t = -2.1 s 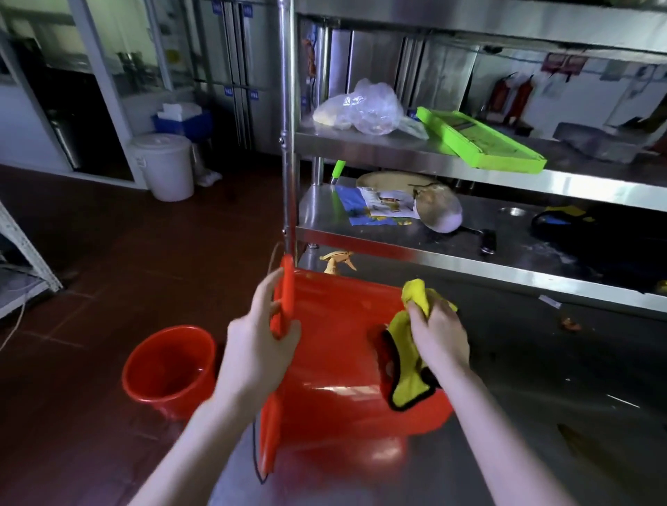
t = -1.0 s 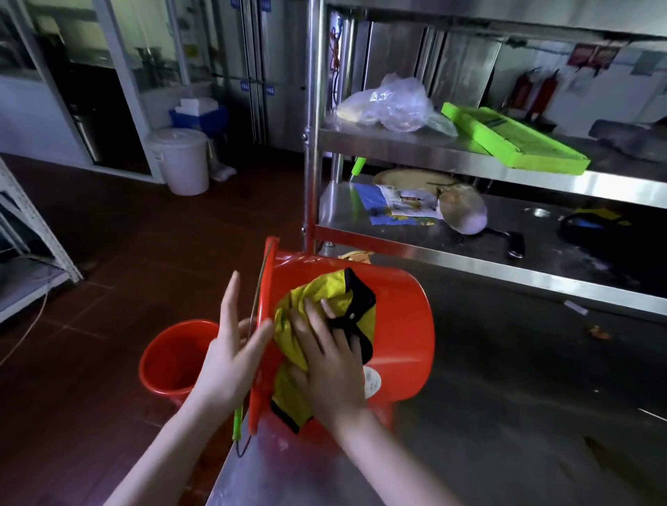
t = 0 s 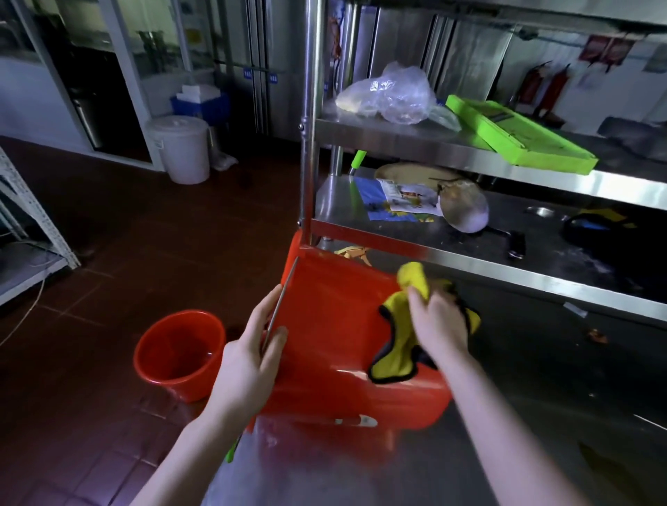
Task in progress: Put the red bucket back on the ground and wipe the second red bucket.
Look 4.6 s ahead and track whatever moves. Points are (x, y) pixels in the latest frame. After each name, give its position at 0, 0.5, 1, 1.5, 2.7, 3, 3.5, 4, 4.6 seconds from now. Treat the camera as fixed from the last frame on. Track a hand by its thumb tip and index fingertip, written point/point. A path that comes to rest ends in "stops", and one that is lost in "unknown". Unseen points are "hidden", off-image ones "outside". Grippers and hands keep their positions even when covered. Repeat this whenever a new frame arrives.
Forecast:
red bucket with wire handle: (344, 339) (392, 377) (358, 376) (357, 379) (397, 364) (350, 362) (397, 385) (354, 393) (351, 395)
yellow and black cloth: (404, 323) (319, 339) (417, 352) (422, 353) (319, 332) (414, 344) (318, 354) (391, 348) (386, 350)
left hand: (283, 325)/(280, 285) (291, 301)/(274, 265) (304, 330)/(296, 295) (292, 345)/(287, 307) (282, 305)/(289, 276) (283, 326)/(290, 294) (286, 270)/(282, 254) (307, 312)/(311, 281) (295, 348)/(296, 306)
right hand: (413, 288)/(420, 292) (301, 344)/(312, 300) (422, 308)/(426, 312) (427, 314)/(431, 320) (292, 339)/(296, 296) (428, 311)/(435, 319) (286, 368)/(298, 315) (378, 316)/(384, 301) (375, 302)/(382, 307)

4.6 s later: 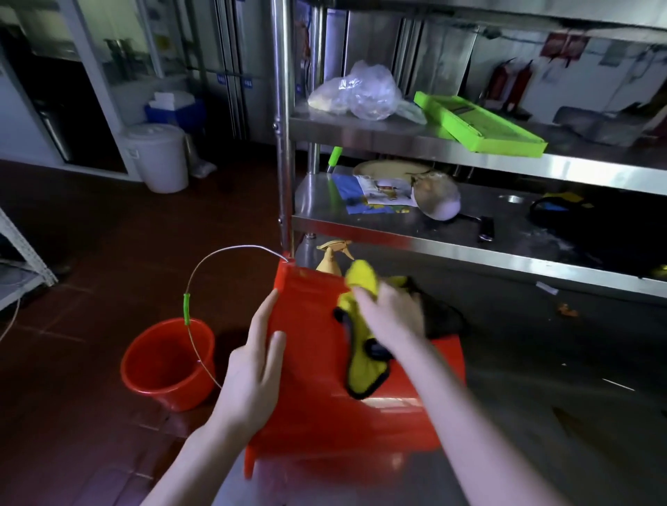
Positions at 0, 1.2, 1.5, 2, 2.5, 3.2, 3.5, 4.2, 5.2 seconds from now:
red bucket with wire handle: (333, 365) (382, 364) (341, 365) (371, 390) (328, 401) (326, 386) (339, 345) (386, 377) (366, 327)
yellow and black cloth: (367, 329) (319, 336) (395, 324) (291, 350) (298, 321) (346, 329) (398, 352) (305, 358) (396, 298)
left hand: (280, 327)/(278, 288) (268, 321)/(266, 280) (264, 351)/(261, 310) (272, 268)/(256, 245) (264, 292)/(262, 269) (267, 277)/(263, 259) (277, 288)/(276, 261) (290, 246)/(294, 249) (294, 304)/(298, 275)
right hand: (353, 284)/(361, 290) (313, 315)/(315, 276) (384, 285)/(387, 294) (277, 325)/(288, 285) (300, 278)/(308, 281) (352, 291)/(350, 289) (401, 333)/(404, 305) (291, 416)/(278, 352) (410, 266)/(410, 276)

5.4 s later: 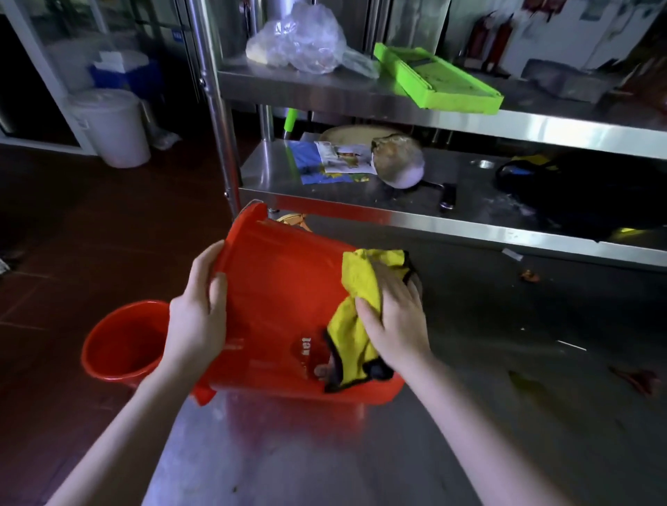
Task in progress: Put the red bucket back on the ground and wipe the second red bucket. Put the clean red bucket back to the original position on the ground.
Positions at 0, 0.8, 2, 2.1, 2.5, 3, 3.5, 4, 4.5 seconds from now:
red bucket with wire handle: (297, 313) (251, 285) outside outside (17, 376) (63, 432) (72, 472) (106, 446) (101, 448)
yellow and black cloth: (360, 315) (352, 386) (352, 386) (352, 386) hidden hidden hidden hidden hidden
left hand: (216, 271)/(221, 241) (260, 332)/(270, 281) outside outside outside outside outside (34, 503)/(27, 500) (31, 492)/(23, 479)
right hand: (357, 296)/(362, 268) (315, 263)/(340, 238) (30, 360)/(56, 293) (26, 357)/(50, 296) (78, 352)/(99, 313) (100, 414)/(123, 378) (113, 463)/(129, 433) (144, 436)/(156, 411) (113, 470)/(122, 468)

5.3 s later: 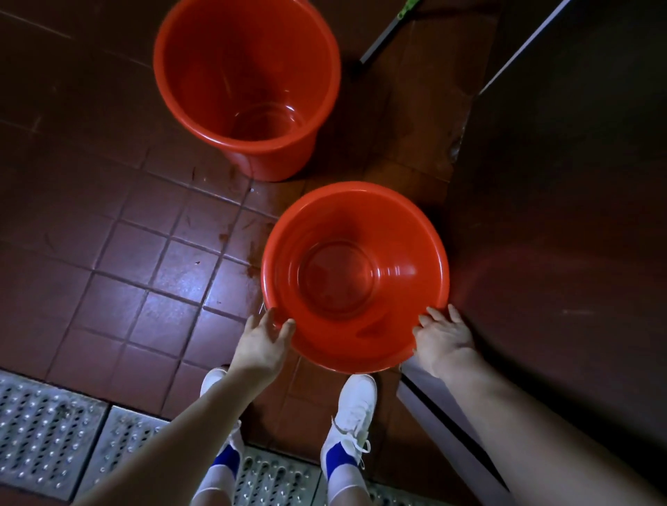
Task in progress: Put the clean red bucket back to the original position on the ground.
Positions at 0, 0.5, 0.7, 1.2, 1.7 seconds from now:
red bucket with wire handle: (355, 278) (350, 295) stops
red plastic bucket: (250, 78) (250, 78) (250, 78) (251, 72) (320, 91)
left hand: (290, 317)/(276, 308) (253, 224)/(237, 207) (232, 161)/(212, 146) (203, 123)/(191, 104) (278, 154)/(265, 127)
right hand: (414, 340)/(410, 325) (356, 238)/(352, 212) (324, 178)/(324, 152) (293, 136)/(293, 118) (367, 159)/(368, 136)

